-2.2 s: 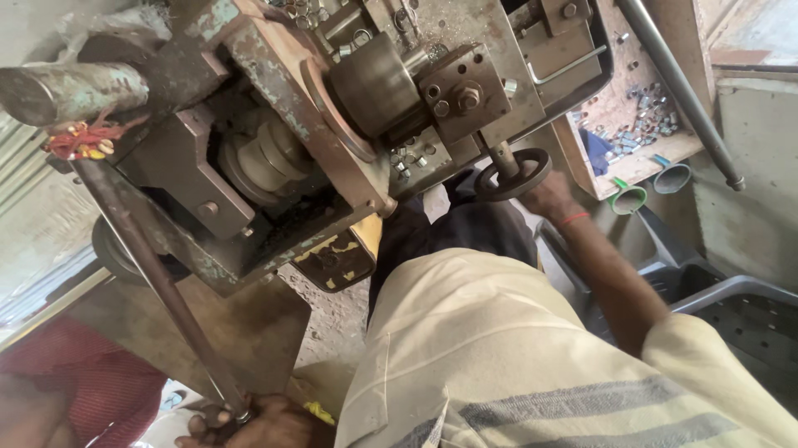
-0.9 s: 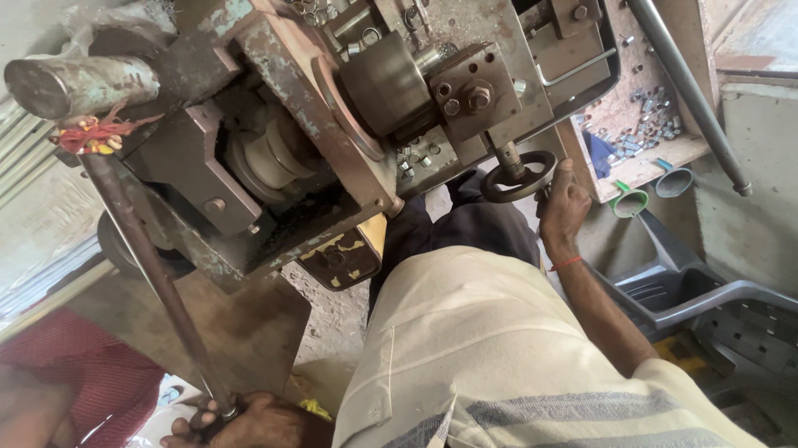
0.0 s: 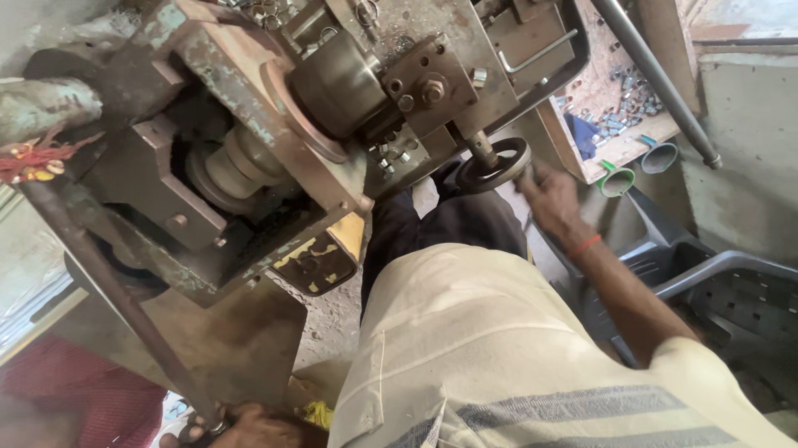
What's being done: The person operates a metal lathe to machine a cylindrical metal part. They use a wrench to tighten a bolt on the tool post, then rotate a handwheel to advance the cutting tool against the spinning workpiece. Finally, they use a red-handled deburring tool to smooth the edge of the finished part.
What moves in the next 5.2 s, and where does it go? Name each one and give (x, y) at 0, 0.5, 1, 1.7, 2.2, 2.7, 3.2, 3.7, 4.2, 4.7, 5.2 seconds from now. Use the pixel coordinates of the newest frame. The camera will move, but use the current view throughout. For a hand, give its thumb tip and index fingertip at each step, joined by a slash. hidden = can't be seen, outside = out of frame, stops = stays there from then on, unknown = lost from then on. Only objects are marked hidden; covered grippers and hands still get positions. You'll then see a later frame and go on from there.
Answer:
black lathe handwheel: (494, 165) (496, 176) (455, 170) stops
small shiny metal ring: hidden hidden hidden hidden (543, 134) (508, 215) (433, 337) (406, 381) (367, 354) (410, 268) (399, 230)
red-handled deburring tool: hidden hidden hidden hidden hidden hidden (434, 241) (434, 241) (434, 241) (459, 213) (485, 185)
left hand: (156, 446)/(174, 415) (177, 431)/(198, 402) (181, 414)/(204, 399) (196, 408)/(209, 390) (190, 384)/(205, 366) (196, 367)/(202, 347) (405, 389)/(365, 392) (412, 388)/(396, 385) (352, 376)/(380, 338) (405, 301)/(403, 246) (418, 248)/(380, 217)
right hand: (517, 181)/(516, 186) (498, 216)/(489, 212) (542, 97)/(551, 89) (516, 93)/(531, 87) (559, 108)/(539, 119) (541, 200)/(513, 228) (459, 327)/(434, 340) (413, 384)/(414, 373) (503, 190)/(510, 187) (464, 73)/(468, 49) (456, 59)/(446, 41)

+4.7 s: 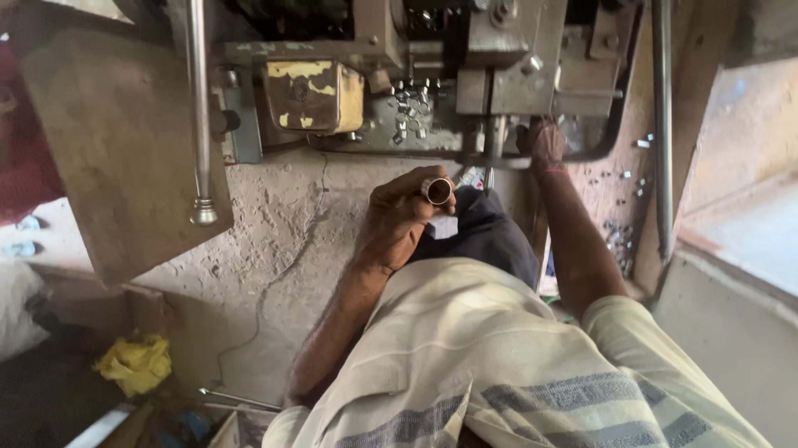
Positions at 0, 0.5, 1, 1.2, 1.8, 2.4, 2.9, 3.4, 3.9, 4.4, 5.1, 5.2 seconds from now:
small shiny metal ring: (438, 190) (446, 156) (463, 125) (482, 125) (498, 140) (509, 147) (505, 173) (487, 197) (484, 197) (477, 198) (456, 187) (454, 185)
red-handled deburring tool: (508, 163) (537, 156) (565, 149) (584, 164) (592, 129) (629, 147) (614, 171) (576, 193) (572, 192) (513, 205) (391, 245) (389, 242)
left hand: (421, 211)/(439, 173) (451, 181)/(437, 136) (458, 141)/(456, 106) (480, 143)/(480, 106) (491, 158)/(498, 121) (508, 170)/(514, 133) (523, 205)/(527, 158) (500, 216)/(496, 179) (493, 215)/(494, 188) (486, 218)/(485, 186) (467, 200)/(458, 167) (466, 196)/(456, 166)
right hand: (518, 121)/(530, 107) (519, 106)/(519, 90) (554, 162)/(580, 157) (576, 195)/(605, 194) (550, 186)/(574, 161) (550, 190)/(569, 165) (556, 198)/(562, 173) (538, 219)/(544, 192) (535, 214)/(543, 187) (530, 209)/(536, 183) (469, 204)/(464, 171) (468, 206)/(465, 172)

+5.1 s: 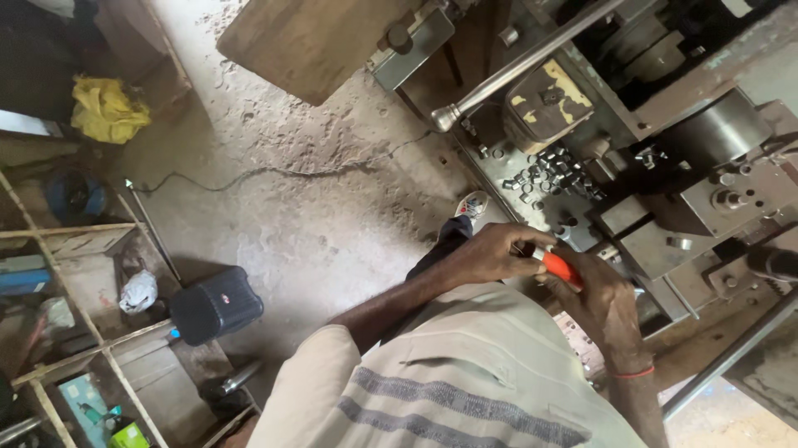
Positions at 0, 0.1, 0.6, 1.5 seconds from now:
small shiny metal ring: (539, 254) (538, 252) (542, 272) (531, 188)
red-handled deburring tool: (560, 268) (561, 266) (569, 292) (598, 288)
left hand: (541, 271)/(552, 242) (543, 267)/(550, 240) (549, 286)/(551, 269) (552, 178)/(533, 172)
right hand: (543, 275)/(561, 249) (541, 276)/(562, 251) (557, 292)/(585, 292) (601, 281)/(601, 283)

